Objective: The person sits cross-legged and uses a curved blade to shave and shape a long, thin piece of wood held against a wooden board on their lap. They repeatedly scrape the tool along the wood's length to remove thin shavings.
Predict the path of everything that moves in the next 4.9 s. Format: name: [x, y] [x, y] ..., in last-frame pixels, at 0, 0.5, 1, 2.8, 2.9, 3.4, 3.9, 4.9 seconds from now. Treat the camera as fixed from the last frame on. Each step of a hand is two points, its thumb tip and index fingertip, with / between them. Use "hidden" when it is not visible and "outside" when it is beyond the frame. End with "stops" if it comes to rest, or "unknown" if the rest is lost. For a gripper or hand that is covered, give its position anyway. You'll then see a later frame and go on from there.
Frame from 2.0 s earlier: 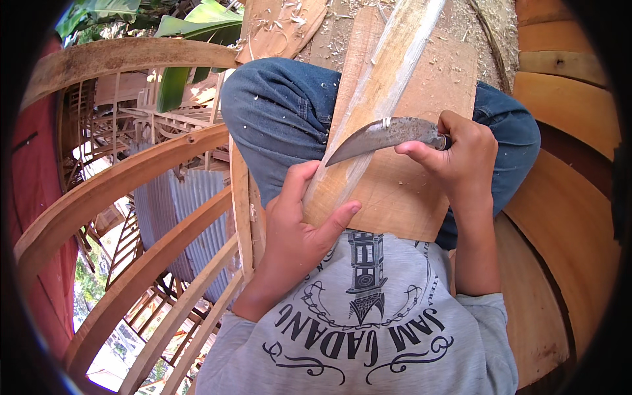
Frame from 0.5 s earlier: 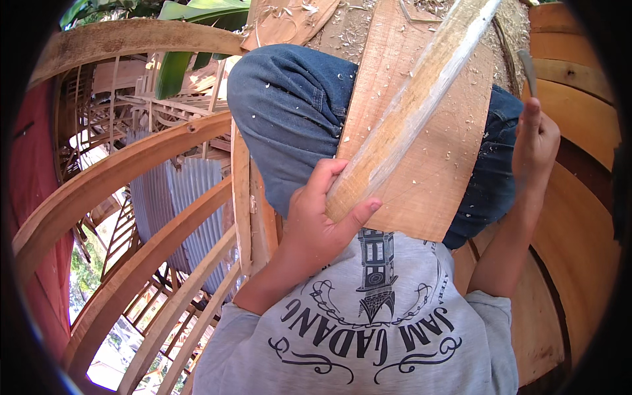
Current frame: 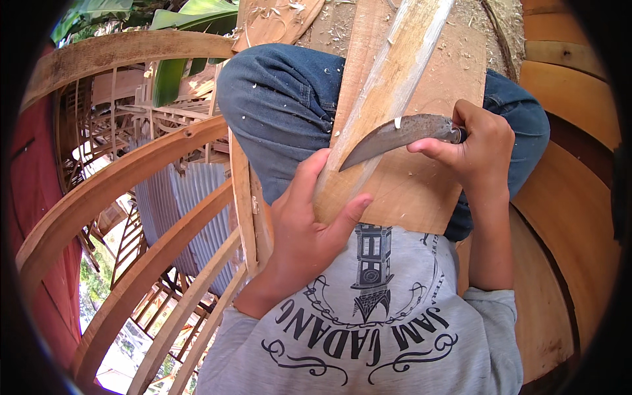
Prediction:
curved sickle blade: [407, 131] [512, 60] [398, 131] [421, 96] [368, 131] [453, 49] [376, 146] [428, 60]
long thin wooden stick: [383, 97] [369, 96] [382, 89] [354, 79] [362, 79] [389, 99] [371, 80] [377, 94]
left hand: [368, 196]/[333, 151] [351, 189]/[331, 153] [361, 187]/[339, 146] [342, 174]/[327, 149] [344, 177]/[325, 149] [363, 205]/[332, 167] [349, 184]/[326, 151] [356, 192]/[335, 152]
right hand: [401, 148]/[467, 140] [506, 83]/[517, 119] [392, 150]/[459, 133] [418, 113]/[461, 131] [373, 148]/[435, 142] [447, 64]/[489, 97] [394, 155]/[450, 153] [422, 75]/[487, 91]

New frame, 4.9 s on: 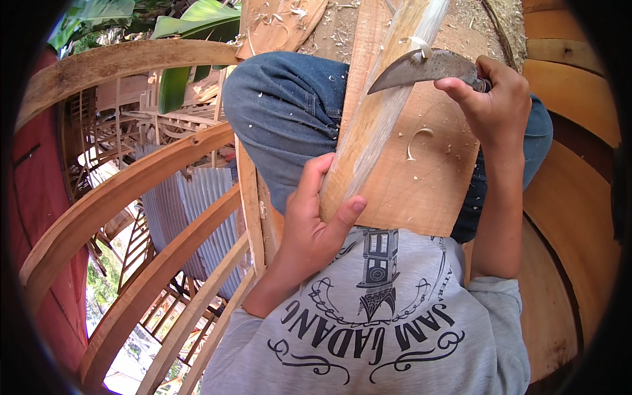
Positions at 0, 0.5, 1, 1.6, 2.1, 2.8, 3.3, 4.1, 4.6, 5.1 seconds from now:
curved sickle blade: [433, 65] [458, 28] [447, 30] [348, 125] [413, 49] [440, 31] [380, 85] [374, 97] [381, 89] [420, 21]
long thin wooden stick: [383, 101] [389, 100] [389, 83] [405, 23] [418, 16] [419, 19] [420, 18] [419, 9] [418, 6] [413, 8]
left hand: [364, 197]/[343, 158] [363, 196]/[345, 161] [358, 194]/[342, 163] [309, 178]/[308, 157] [306, 175]/[314, 149] [303, 175]/[314, 151] [303, 175]/[314, 147] [302, 174]/[312, 151] [301, 174]/[315, 146] [300, 175]/[319, 141]
right hand: [427, 80]/[491, 95] [446, 46]/[494, 75] [437, 43]/[482, 77] [396, 157]/[391, 145] [424, 115]/[417, 112] [444, 108]/[436, 106] [443, 105]/[432, 103] [436, 119]/[427, 112] [442, 106]/[433, 104] [445, 79]/[435, 84]

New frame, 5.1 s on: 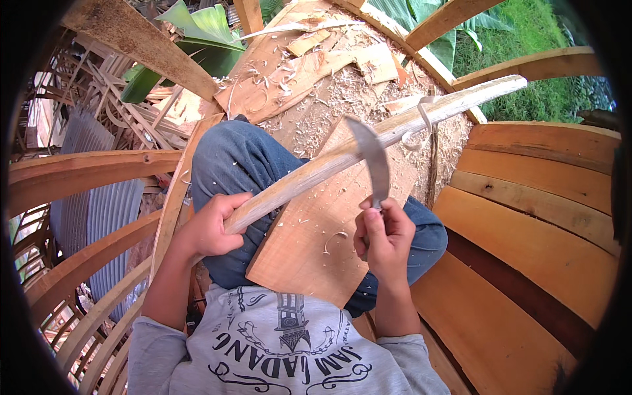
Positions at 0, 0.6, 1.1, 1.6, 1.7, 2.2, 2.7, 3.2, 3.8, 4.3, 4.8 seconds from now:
curved sickle blade: [376, 161] [331, 191] [356, 181] [411, 157] [337, 192] [337, 190] [348, 185] [421, 156] [409, 149] [414, 144] [346, 189]
long thin wooden stick: [375, 140] [376, 149] [382, 155] [381, 147] [380, 146] [384, 145] [384, 143] [381, 127] [347, 101] stops
left hand: [234, 239]/[257, 216] [239, 242]/[247, 226] [239, 242]/[246, 227] [237, 241]/[250, 225] [237, 242]/[245, 226] [237, 241]/[246, 227] [233, 241]/[255, 222] [229, 238]/[244, 219] [223, 235]/[225, 217] stops
right hand: [373, 208]/[364, 209] [369, 217]/[361, 219] [386, 212]/[375, 211] [398, 207]/[386, 211] [390, 212]/[381, 214] [398, 206]/[389, 206] [402, 205]/[391, 208] [413, 197]/[403, 197] [392, 196]/[386, 185] [386, 199]/[373, 200] [358, 226]/[350, 224]

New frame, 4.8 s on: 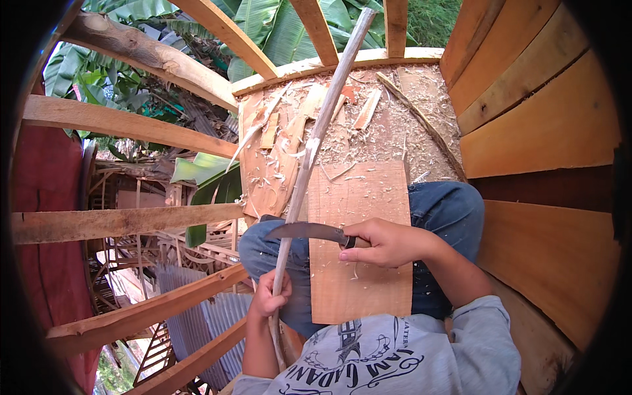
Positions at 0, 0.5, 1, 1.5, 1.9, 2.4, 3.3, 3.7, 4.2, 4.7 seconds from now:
curved sickle blade: [318, 231] [354, 150] [376, 115] [441, 92] [379, 172] [337, 227] [386, 163] [339, 234] [345, 225] [397, 148]
long thin wooden stick: [310, 158] [318, 161] [327, 160] [320, 159] [330, 156] [342, 167] [342, 183] stops
left hand: [284, 299]/[279, 289] [286, 298]/[282, 288] [288, 297]/[284, 286] [287, 297]/[283, 287] [289, 298]/[290, 285] [301, 293]/[298, 281] [305, 286]/[301, 276] stops
right hand: [340, 251]/[345, 251] [357, 193]/[365, 199] [377, 170]/[375, 180] [427, 132]/[421, 152] [369, 207]/[379, 221] [338, 240]/[355, 241] [380, 188]/[409, 204] [339, 246]/[374, 243] [344, 235]/[380, 234] [391, 171]/[424, 190]

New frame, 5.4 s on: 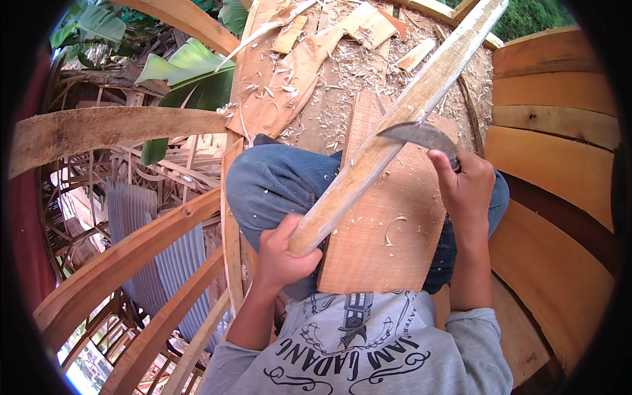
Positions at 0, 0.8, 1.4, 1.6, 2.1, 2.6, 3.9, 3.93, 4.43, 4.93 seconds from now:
curved sickle blade: [425, 136] [407, 150] [377, 174] [393, 160] [407, 142] [380, 172] [464, 123] [439, 139] [430, 116] [387, 159]
long thin wooden stick: [399, 123] [394, 124] [383, 129] [387, 127] [386, 124] [383, 127] [394, 131] [391, 132] [383, 129] [380, 127]
right hand: [428, 151]/[459, 170] [412, 161]/[451, 176] [382, 189]/[424, 192] [393, 173]/[436, 181] [417, 144]/[452, 161] [391, 183]/[428, 193] [458, 143]/[474, 167] [435, 158]/[460, 176] [439, 124]/[464, 148] [384, 173]/[429, 171]

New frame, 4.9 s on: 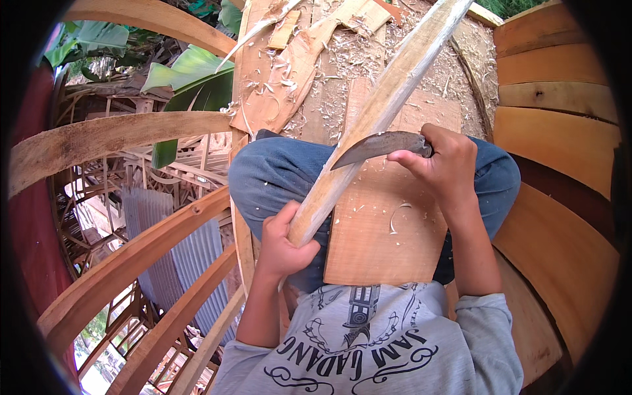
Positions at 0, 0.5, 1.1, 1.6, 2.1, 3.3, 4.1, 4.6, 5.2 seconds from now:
curved sickle blade: [385, 144] [394, 121] [371, 141] [365, 169] [390, 122] [393, 132] [410, 106] [393, 128] [416, 96]
right hand: [383, 158]/[431, 154] [386, 148]/[427, 151] [386, 146]/[416, 150] [382, 162]/[413, 163] [388, 148]/[418, 154] [401, 152]/[426, 159] [410, 136]/[427, 149] [407, 145]/[425, 155] [415, 140]/[430, 146]

